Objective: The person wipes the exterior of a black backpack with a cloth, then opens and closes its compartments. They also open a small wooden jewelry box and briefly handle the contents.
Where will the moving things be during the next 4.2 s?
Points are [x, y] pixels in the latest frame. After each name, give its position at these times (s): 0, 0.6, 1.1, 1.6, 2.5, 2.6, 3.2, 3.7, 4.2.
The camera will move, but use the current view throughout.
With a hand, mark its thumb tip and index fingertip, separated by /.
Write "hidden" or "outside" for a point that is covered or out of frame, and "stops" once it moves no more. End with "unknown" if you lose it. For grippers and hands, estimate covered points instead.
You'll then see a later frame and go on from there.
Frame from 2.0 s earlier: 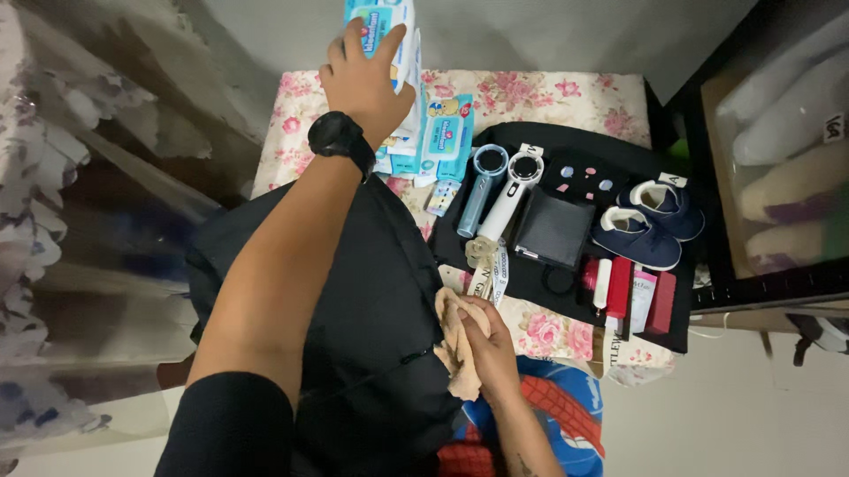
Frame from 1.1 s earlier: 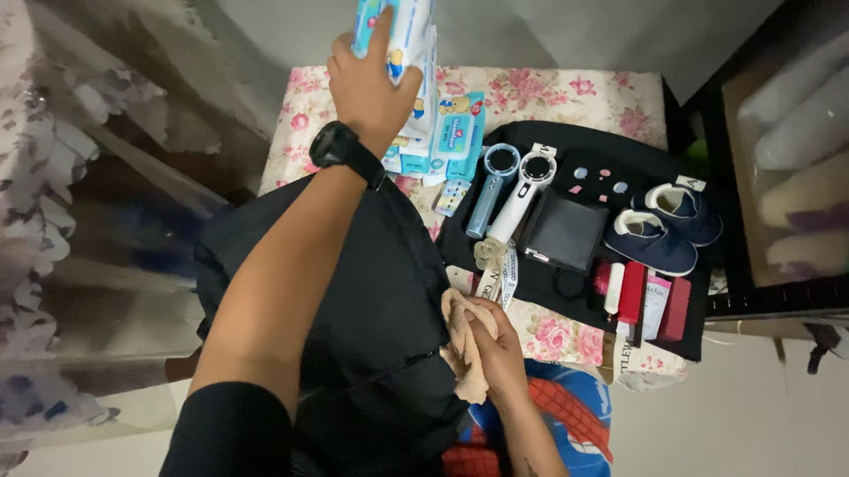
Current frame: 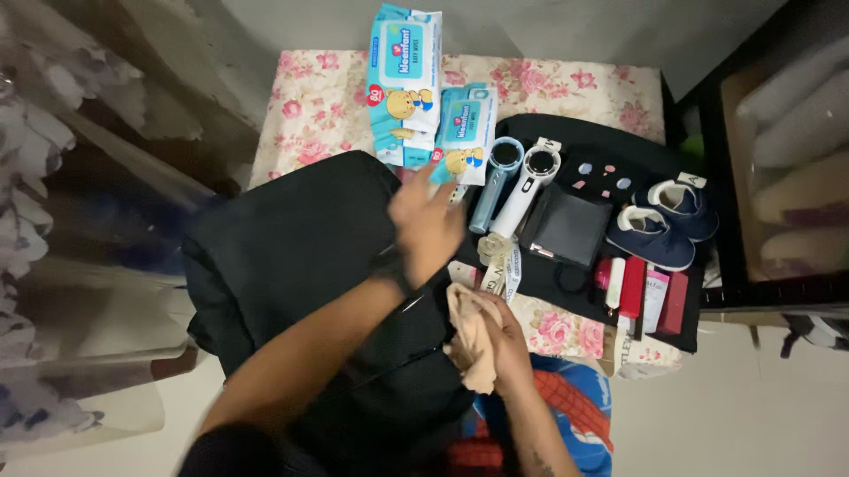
black backpack: [325, 285] [357, 310] [365, 299] [354, 313] [326, 331] [324, 327] [353, 341] [341, 348] [227, 434]
beige cloth: [471, 338] [353, 238] [374, 330] [495, 380] [480, 439] [477, 447] [500, 440] [492, 475] outside
left hand: [460, 208]/[455, 179] [362, 262]/[346, 227] [357, 252]/[347, 221] [386, 391]/[388, 340] [364, 393]/[367, 370] [362, 382]/[360, 366] [260, 445]/[252, 436] [305, 383]/[301, 357] [182, 362]/[175, 353]
right hand: [481, 311]/[472, 298] [347, 244]/[335, 210] [391, 343]/[382, 315] [505, 359]/[507, 336] [455, 358]/[451, 343] [447, 365]/[448, 346] [492, 349]/[480, 346] [477, 375]/[466, 367] outside

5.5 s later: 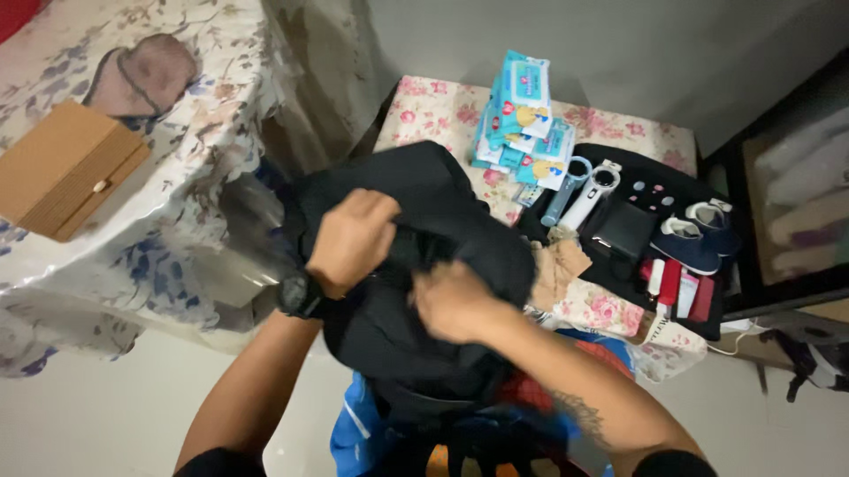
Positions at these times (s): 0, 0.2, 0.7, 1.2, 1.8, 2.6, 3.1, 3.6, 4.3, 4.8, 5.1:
black backpack: [411, 272] [416, 272] [426, 244] [424, 272] [400, 284] [405, 254] [403, 220] [415, 268] [409, 260] [414, 240] [400, 257]
left hand: [390, 230]/[393, 219] [366, 188]/[372, 175] [321, 138]/[319, 121] [351, 166]/[356, 152] [363, 203]/[366, 183] [347, 143]/[362, 94] [307, 126]/[320, 77] [375, 200]/[366, 144] [346, 209]/[382, 146] [340, 216]/[364, 177] [342, 336]/[372, 309]
right hand: [403, 307]/[410, 295] [418, 310]/[436, 306] [421, 293]/[441, 289] [422, 321]/[428, 309] [454, 320]/[415, 296] [445, 354]/[428, 299] [465, 297]/[454, 276] [473, 210]/[472, 198] [450, 379]/[437, 321] [463, 369]/[437, 328] [470, 395]/[461, 356]

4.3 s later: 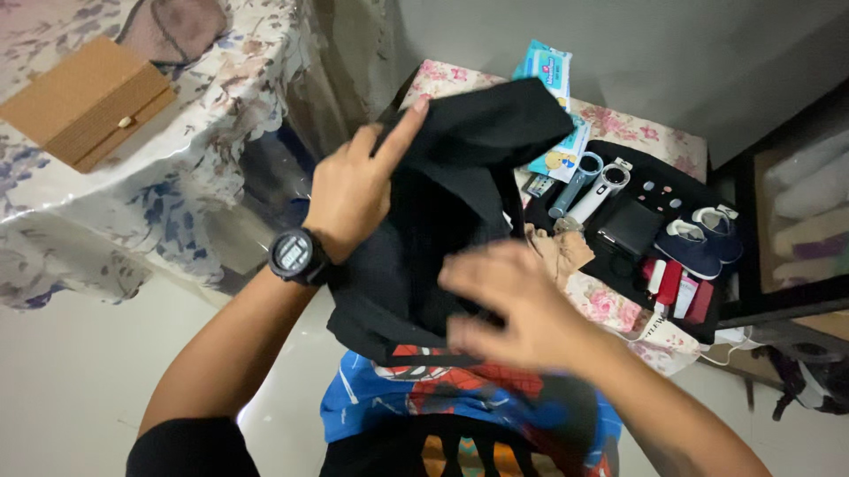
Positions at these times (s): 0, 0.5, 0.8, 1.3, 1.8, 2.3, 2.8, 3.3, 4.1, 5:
black backpack: [431, 223] [437, 206] [414, 231] [419, 237] [417, 236] [419, 235] [420, 229] [413, 224] stops
left hand: [374, 169]/[419, 105] [367, 175]/[397, 135] [351, 302]/[383, 278] [352, 323]/[362, 287] [323, 270]/[326, 262] [412, 294]/[396, 260] [438, 288]/[433, 265] [403, 273]/[394, 255] [422, 276]/[418, 248] [370, 270]/[395, 219]
right hand: [462, 339]/[454, 283] [470, 339]/[450, 295] [471, 371]/[465, 334] [507, 322]/[510, 295] [504, 285]/[509, 278] [508, 287]/[510, 274] [520, 283]/[516, 257] [519, 249]/[514, 238] [472, 271]/[474, 257] [472, 239]/[477, 214]

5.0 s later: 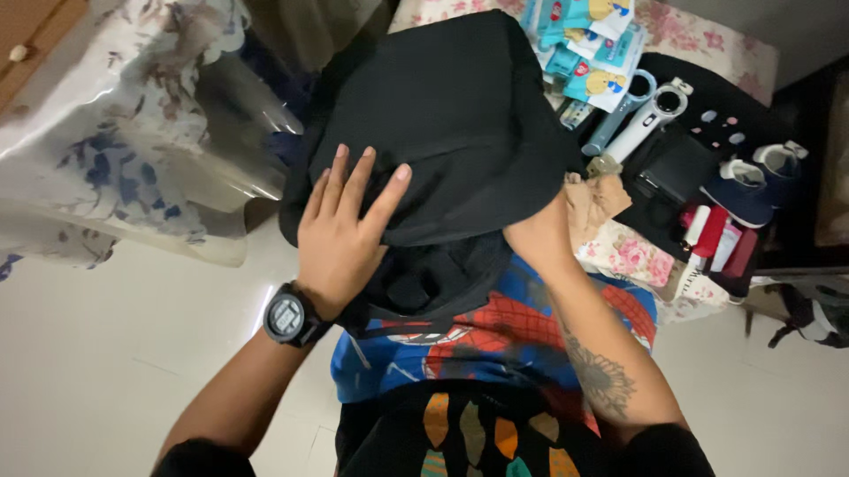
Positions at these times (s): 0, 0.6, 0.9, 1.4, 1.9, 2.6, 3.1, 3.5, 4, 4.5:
black backpack: [424, 166] [429, 156] [444, 155] [438, 150] [432, 164] [423, 139] [410, 130] [410, 133] [414, 136] [420, 149]
beige cloth: [594, 205] [594, 205] [594, 205] [596, 195] [595, 194] [450, 238] [452, 248] [454, 256] [457, 267] [570, 192]
left hand: [371, 232]/[402, 174] [332, 86]/[364, 23] [339, 82]/[354, 35] [412, 166]/[414, 120] [414, 200]/[421, 139] [431, 209]/[434, 158] [422, 197]/[426, 157] [426, 188]/[425, 150] [424, 200]/[426, 159] [424, 209]/[426, 167]
right hand: [497, 191]/[505, 159] [447, 310]/[451, 263] [508, 266]/[501, 249] [548, 251]/[579, 195] [609, 204]/[612, 194] [433, 252]/[429, 234] [424, 194]/[428, 178] [475, 203]/[480, 203] [485, 292]/[457, 276] [538, 215]/[551, 191]

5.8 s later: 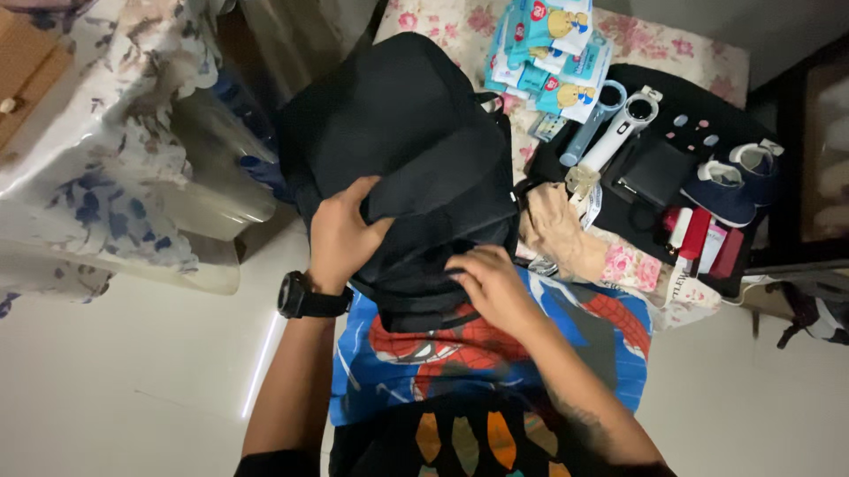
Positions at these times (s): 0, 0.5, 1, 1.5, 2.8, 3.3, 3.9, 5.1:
black backpack: [401, 179] [402, 181] [397, 182] [398, 180] [409, 201] [416, 218] [423, 244] [417, 222]
left hand: [390, 216]/[380, 178] [405, 231]/[399, 194] [403, 230]/[399, 197] [408, 235]/[403, 196] [360, 245]/[384, 203] [438, 336]/[435, 311] [442, 361]/[448, 305] [341, 309]/[330, 287]
right hand: [458, 282]/[453, 270] [454, 228]/[459, 220] [452, 231]/[442, 213] [436, 248]/[441, 228] [433, 356]/[429, 317] [466, 224]/[451, 210] [473, 99]/[421, 90] [502, 333]/[487, 328]

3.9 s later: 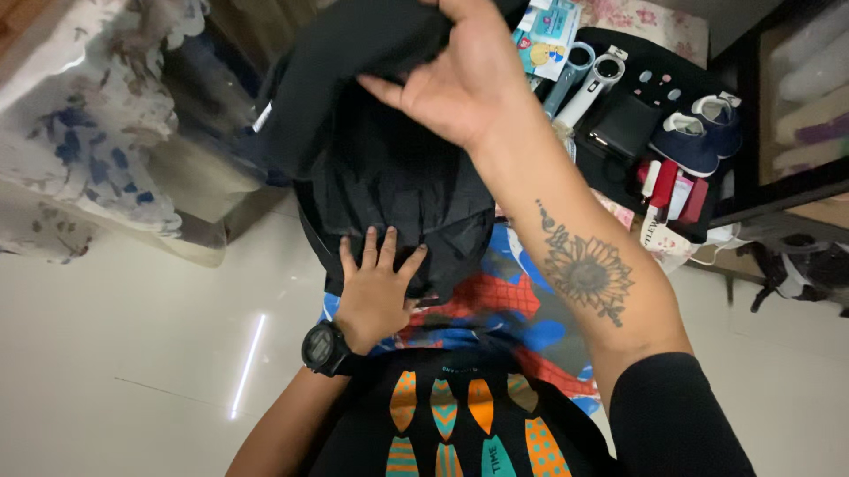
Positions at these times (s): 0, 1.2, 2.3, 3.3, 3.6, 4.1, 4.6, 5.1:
left hand: [418, 300]/[423, 244] [317, 252]/[307, 234] [391, 193]/[406, 171] [342, 48]/[340, 21] [355, 82]/[358, 61] [320, 205]/[274, 178] [324, 246]/[304, 218] [332, 254]/[317, 223]
right hand: outside [478, 275]/[463, 273] [421, 300]/[410, 269] [433, 231]/[394, 211] [430, 255]/[402, 231] [402, 268]/[393, 256] [344, 245]/[330, 232] [355, 236]/[359, 227]

